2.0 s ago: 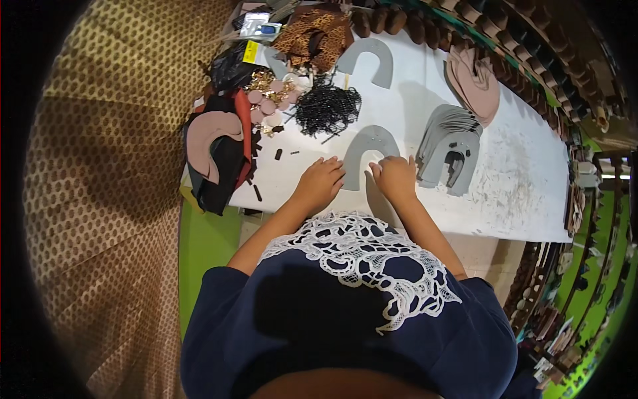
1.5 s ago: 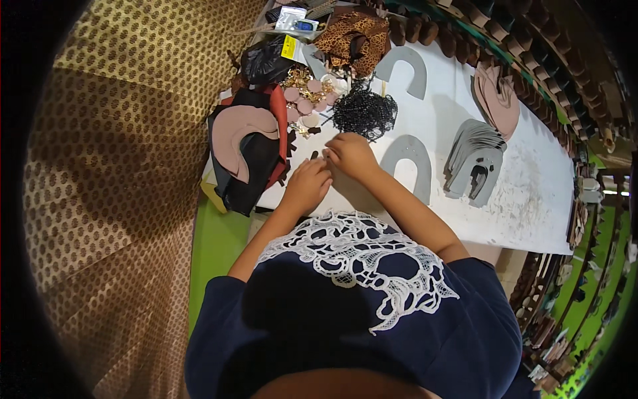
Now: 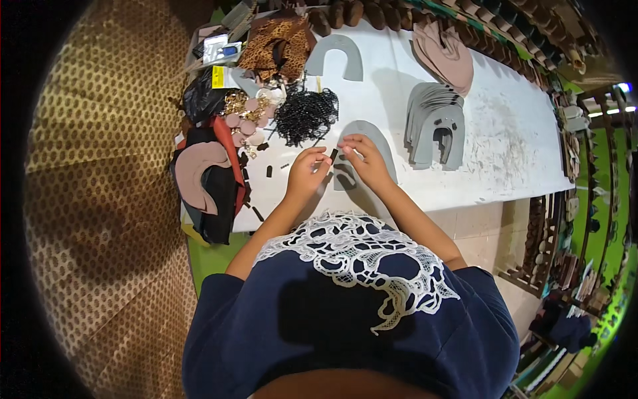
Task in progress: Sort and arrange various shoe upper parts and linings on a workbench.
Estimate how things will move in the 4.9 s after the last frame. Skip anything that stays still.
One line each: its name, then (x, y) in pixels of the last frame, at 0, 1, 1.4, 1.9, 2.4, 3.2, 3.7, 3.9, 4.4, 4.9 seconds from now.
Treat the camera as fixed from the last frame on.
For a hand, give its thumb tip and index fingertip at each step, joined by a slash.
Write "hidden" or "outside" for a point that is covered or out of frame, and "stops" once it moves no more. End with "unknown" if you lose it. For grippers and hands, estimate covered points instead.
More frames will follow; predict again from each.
gray U-shaped shoe upper: (363, 132) (363, 132) (363, 132) (360, 132) (363, 134) (365, 133) (366, 133) (366, 134) (373, 143) (374, 141)
small black elastic strip: (334, 155) (366, 151) (369, 140) (368, 138) (368, 140) (371, 142) (373, 142) (373, 142) hidden hidden
left hand: (329, 163)/(329, 160) (358, 159)/(355, 154) (352, 149)/(345, 132) (351, 143)/(343, 129) (351, 134)/(345, 128) (359, 142)/(355, 134) (362, 140)/(352, 136) (364, 142)/(356, 138) (368, 162)/(367, 146) (363, 144)/(360, 140)
right hand: (342, 152)/(342, 148) (367, 153)/(367, 152) (373, 141)/(374, 140) (374, 139)/(375, 137) (374, 148)/(372, 143) (366, 159)/(369, 142) (368, 157)/(369, 140) (368, 158)/(369, 143) (374, 164)/(378, 156) (375, 165)/(379, 155)

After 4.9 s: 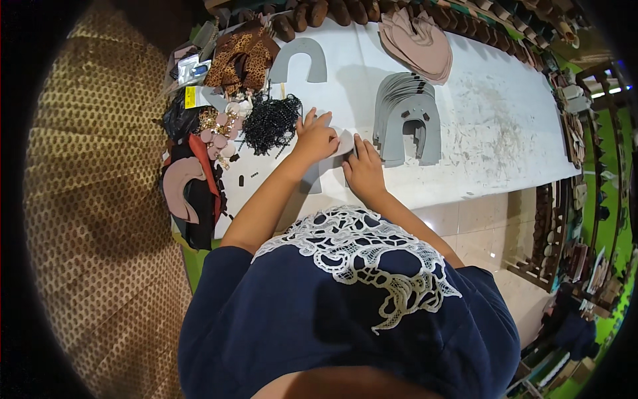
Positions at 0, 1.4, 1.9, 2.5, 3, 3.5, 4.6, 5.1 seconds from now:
gray U-shaped shoe upper: (345, 141) (342, 142) (340, 143) (339, 142) (338, 142) (338, 141) (334, 139) (329, 138)
left hand: (336, 144)/(334, 141) (333, 141)/(330, 141) (330, 142)/(329, 142) (328, 142)/(326, 142) (328, 141)/(326, 140) (327, 141)/(325, 140) (324, 139)/(321, 138) (323, 142)/(319, 141)
right hand: (348, 165)/(352, 154) (349, 165)/(350, 148) (348, 164)/(348, 145) (345, 163)/(345, 144) (346, 163)/(347, 145) (344, 164)/(345, 145) (342, 162)/(342, 142) (336, 159)/(334, 141)

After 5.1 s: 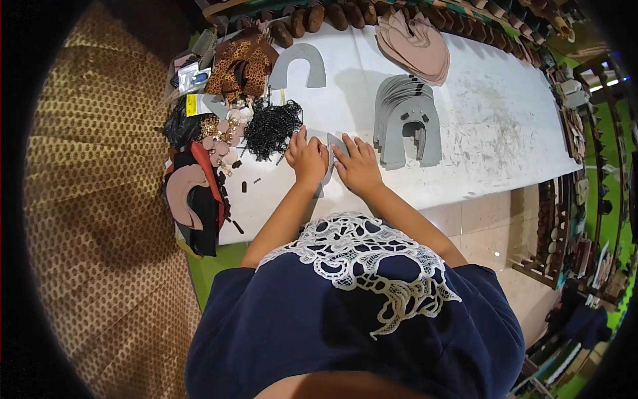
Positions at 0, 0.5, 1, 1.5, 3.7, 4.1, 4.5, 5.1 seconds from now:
left hand: (324, 148)/(320, 146) (332, 144)/(320, 145) (320, 144)/(317, 141) (311, 145)/(304, 138) (313, 140)/(311, 141) (329, 137)/(317, 135) (331, 131)/(331, 125) (338, 135)/(327, 128)

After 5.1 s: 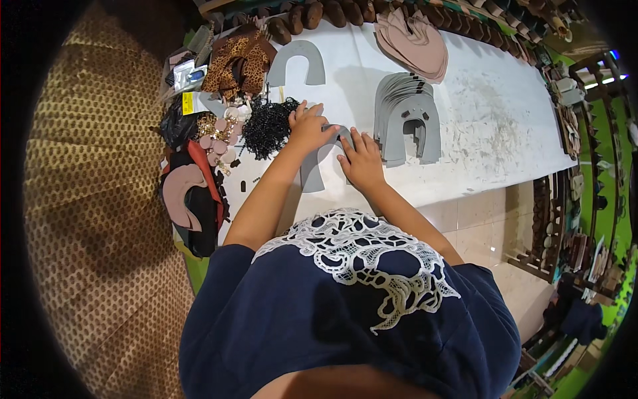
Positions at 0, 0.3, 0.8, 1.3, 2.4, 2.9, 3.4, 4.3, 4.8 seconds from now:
small black elastic strip: hidden hidden hidden hidden hidden hidden hidden (235, 197) (251, 194)
left hand: (336, 132)/(325, 126) (336, 140)/(323, 130) (332, 137)/(325, 130) (323, 132)/(315, 112) (277, 188)/(275, 185) (267, 210)/(266, 203) (251, 215)/(246, 212) (230, 204)/(226, 195) (250, 197)/(249, 191)

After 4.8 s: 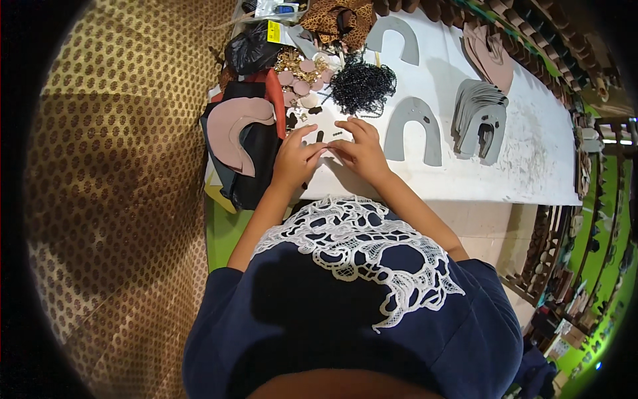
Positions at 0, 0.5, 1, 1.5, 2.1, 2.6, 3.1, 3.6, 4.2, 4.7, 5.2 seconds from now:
gray U-shaped shoe upper: (413, 110) (413, 110) (413, 110) (413, 110) (413, 110) (409, 108) (408, 114) (405, 113) (407, 121) stops
small black elastic strip: (326, 148) (361, 145) (391, 137) (401, 136) (397, 116) (399, 116) (397, 118) (397, 118) (396, 119) (397, 119) hidden
left hand: (323, 151)/(324, 144) (354, 145)/(350, 141) (387, 138)/(384, 135) (398, 139)/(394, 134) (394, 118)/(390, 116) (395, 122)/(395, 119) (398, 133)/(400, 118) (401, 135)/(399, 115) (400, 141)/(394, 121) (402, 141)/(397, 119) unknown
right hand: (337, 153)/(334, 143) (365, 149)/(368, 146) (398, 148)/(401, 140) (406, 138)/(407, 133) (410, 131)/(412, 117) (408, 115)/(413, 104) (400, 122)/(402, 110) (398, 117)/(402, 113) (400, 116)/(397, 112) unknown

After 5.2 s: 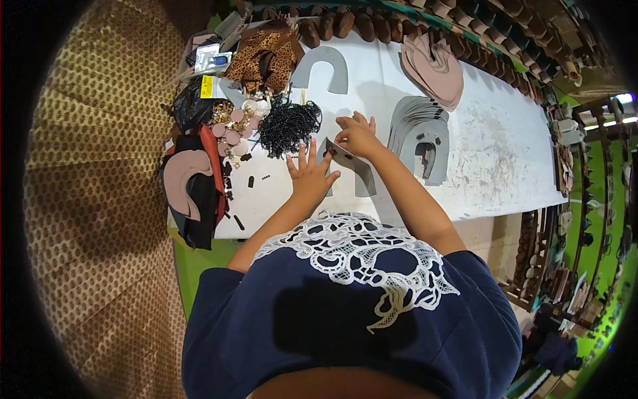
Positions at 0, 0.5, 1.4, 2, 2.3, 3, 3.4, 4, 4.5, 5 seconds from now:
gray U-shaped shoe upper: (342, 154) (338, 148) (338, 148) (338, 142) (337, 139) (342, 140) (342, 140) (364, 149) (423, 128) (422, 128)
small black elastic strip: (349, 157) (349, 157) (349, 157) (349, 157) (349, 157) (349, 157) (349, 157) (386, 161) (448, 144) hidden
small black elastic strip: hidden hidden hidden hidden (334, 147) (331, 148) (331, 148) (352, 155) (410, 134) hidden
right hand: (339, 148)/(338, 145) (339, 143)/(337, 141) (342, 137)/(342, 137) (329, 148)/(339, 129) (338, 147)/(345, 137) (346, 169)/(357, 146) (352, 173)/(369, 153) (387, 162)/(392, 158) (438, 149)/(440, 147) (414, 155)/(428, 132)

